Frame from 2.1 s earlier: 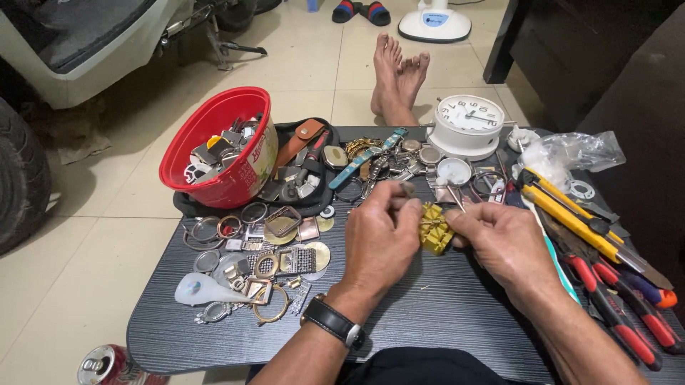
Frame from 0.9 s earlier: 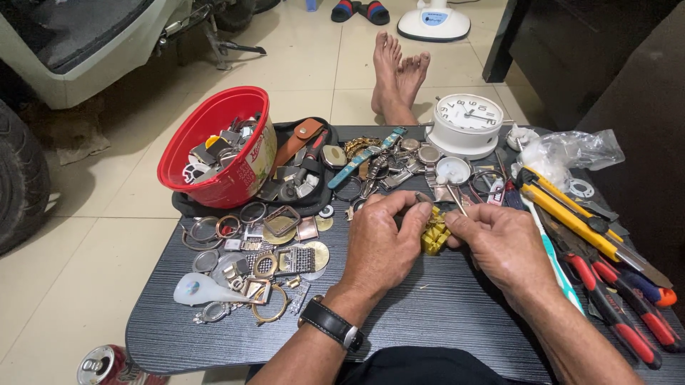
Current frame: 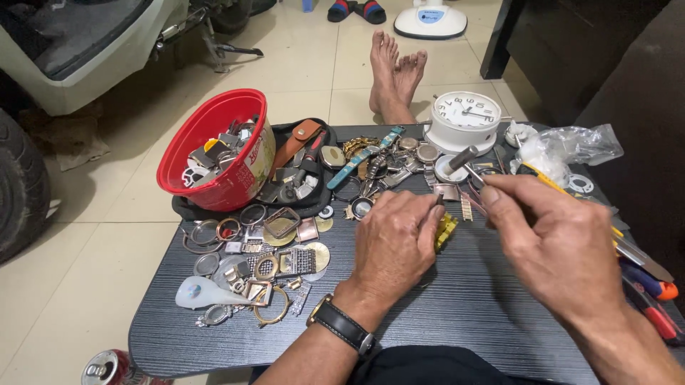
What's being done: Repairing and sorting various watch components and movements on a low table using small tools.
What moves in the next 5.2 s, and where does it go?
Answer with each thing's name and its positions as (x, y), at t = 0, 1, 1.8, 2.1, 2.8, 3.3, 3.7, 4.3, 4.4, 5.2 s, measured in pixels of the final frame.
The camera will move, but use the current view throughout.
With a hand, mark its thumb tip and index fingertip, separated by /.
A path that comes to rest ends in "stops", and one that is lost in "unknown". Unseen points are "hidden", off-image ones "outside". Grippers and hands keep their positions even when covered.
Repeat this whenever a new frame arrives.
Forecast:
small metal hammer: (476, 176) (489, 167) (450, 207) (453, 206) (458, 204) (456, 203) (450, 205) (449, 205) (448, 204) (455, 202)
yellow watch band holder block: (444, 230) (443, 229) (433, 228) (428, 227) (427, 227) (427, 228) (429, 228) (432, 232) (431, 231) (422, 222)
thin metal pin punch: (440, 200) (440, 199) (415, 196) (383, 196) hidden hidden hidden hidden hidden hidden
wristwatch with thin gold link band: (443, 222) (442, 221) (433, 221) (426, 221) (421, 222) (423, 221) (429, 221) (433, 219) (433, 219) (414, 214)
left hand: (438, 210)/(437, 203) (434, 212)/(437, 206) (411, 207)/(418, 205) (393, 210)/(398, 203) (396, 235)/(401, 225) (398, 230)/(400, 229) (415, 228)/(419, 222) (422, 219)/(419, 220) (421, 215)/(420, 221) (385, 223)/(391, 207)
right hand: (491, 199)/(487, 184) (508, 189)/(509, 170) (451, 229)/(449, 228) (451, 227)/(449, 225) (454, 225)/(449, 227) (451, 228)/(446, 228) (445, 226)/(443, 227) (446, 226)/(443, 231) (445, 226)/(443, 231) (440, 224)/(442, 211)

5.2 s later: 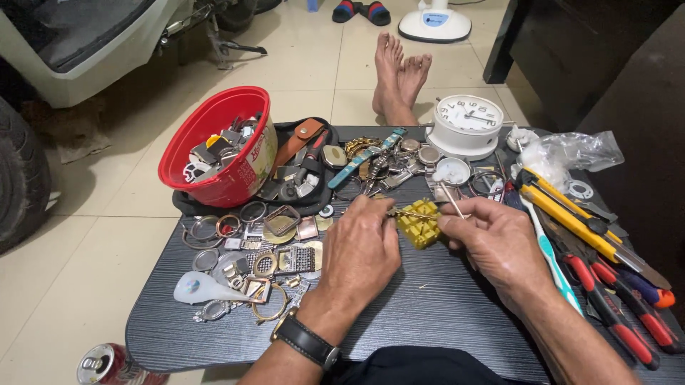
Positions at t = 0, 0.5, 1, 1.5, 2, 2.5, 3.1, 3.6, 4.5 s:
left hand: (385, 222)/(391, 207) (403, 222)/(399, 227) (403, 217)/(404, 222) (402, 222)/(401, 213) (391, 187)/(388, 175) (401, 188)/(399, 185) (400, 191)/(400, 189) (391, 187)/(396, 185) (397, 214)/(398, 218)

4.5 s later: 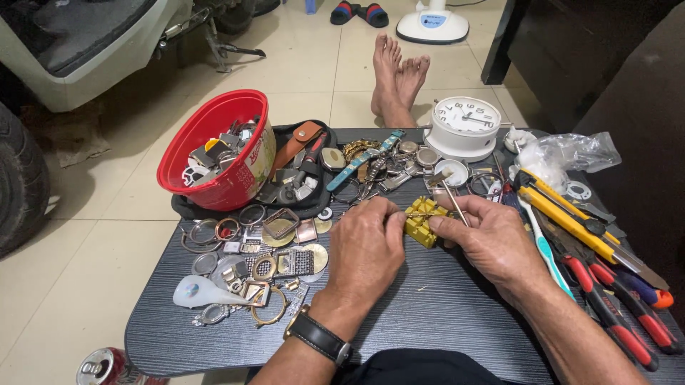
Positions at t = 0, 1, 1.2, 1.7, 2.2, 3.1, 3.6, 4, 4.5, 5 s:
left hand: (397, 218)/(398, 221) (392, 216)/(398, 218) (384, 208)/(397, 197) (388, 194)/(386, 189) (388, 194)/(386, 190) (398, 196)/(398, 191) (396, 195)/(392, 194) stops
right hand: (431, 227)/(441, 207) (438, 220)/(438, 217) (427, 215)/(434, 220) (427, 218)/(437, 219) (426, 216)/(435, 218) (430, 220)/(438, 219) (431, 218)/(439, 219) (430, 216)/(437, 215) (439, 223)/(442, 212) (429, 216)/(436, 220)

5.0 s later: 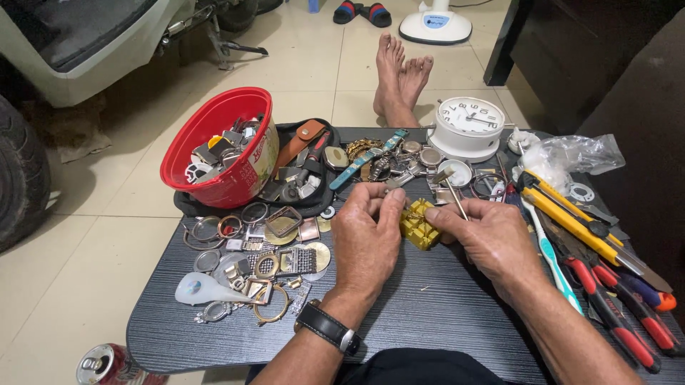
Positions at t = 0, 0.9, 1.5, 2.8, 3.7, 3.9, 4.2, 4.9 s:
right hand: (432, 216)/(439, 220) (428, 218)/(437, 222) (428, 216)/(437, 219) (419, 213)/(435, 222) stops

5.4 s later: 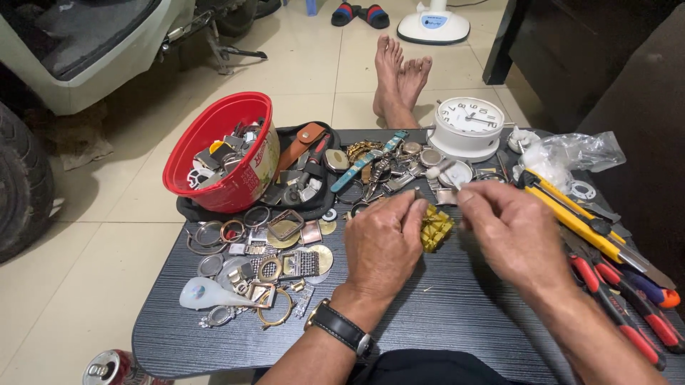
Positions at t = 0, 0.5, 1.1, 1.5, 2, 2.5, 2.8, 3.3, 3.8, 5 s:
small metal hammer: (456, 186) (471, 167) (456, 199) (472, 179) (445, 203) (452, 203) stops
thin metal pin punch: (416, 194) (423, 198) (425, 202) (426, 202) (427, 206) (422, 200) (421, 200) (415, 199) (403, 198) (408, 196)
left hand: (419, 204)/(420, 204) (423, 208)/(420, 206) (422, 212)/(423, 209) (423, 212)/(423, 211) (428, 213)/(426, 210) (421, 210)/(426, 205) (423, 212)/(431, 209) (417, 209)/(425, 207) (405, 207)/(411, 201) (412, 206)/(413, 198)
right hand: (464, 200)/(458, 195) (484, 186)/(481, 173) (470, 218)/(460, 199) (481, 195)/(480, 181) (436, 221)/(441, 222) (446, 218)/(448, 220) (446, 217)/(448, 220) (447, 220)/(450, 221) stops

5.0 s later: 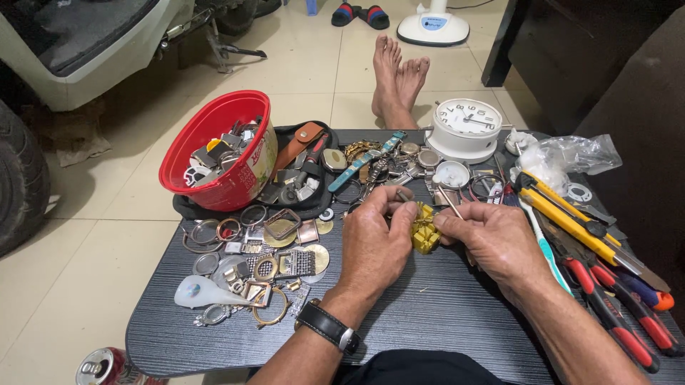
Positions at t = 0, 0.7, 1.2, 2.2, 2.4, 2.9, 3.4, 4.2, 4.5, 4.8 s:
small metal hammer: (452, 205) (453, 204) (453, 205) (464, 196) (460, 203) (462, 193) (452, 204) (458, 207) stops
yellow watch band holder block: (425, 229) (425, 229) (427, 228) (438, 230) (438, 230) (439, 229) (438, 236) (432, 233) (432, 231) (437, 231)
thin metal pin punch: (405, 195) (406, 194) (407, 193) (431, 203) (430, 206) (431, 205) (435, 208) (407, 198) hidden hidden
wristwatch with thin gold link band: (425, 220) (426, 220) (427, 221) (437, 223) (437, 223) (438, 222) (439, 228) (431, 225) (432, 225) (436, 222)
left hand: (409, 205)/(410, 196) (410, 204)/(411, 197) (411, 204)/(413, 196) (428, 214)/(427, 212) (427, 216)/(428, 214) (428, 216)/(428, 217) (431, 218)/(432, 216) (408, 209)/(416, 199) (404, 219)/(424, 201) (424, 225)/(422, 225)
right hand: (439, 221)/(444, 222) (441, 222)/(446, 221) (442, 222)/(446, 222) (485, 215)/(480, 209) (478, 218)/(473, 214) (476, 207)/(472, 204) (442, 222)/(443, 230) (448, 225)/(449, 231) stops

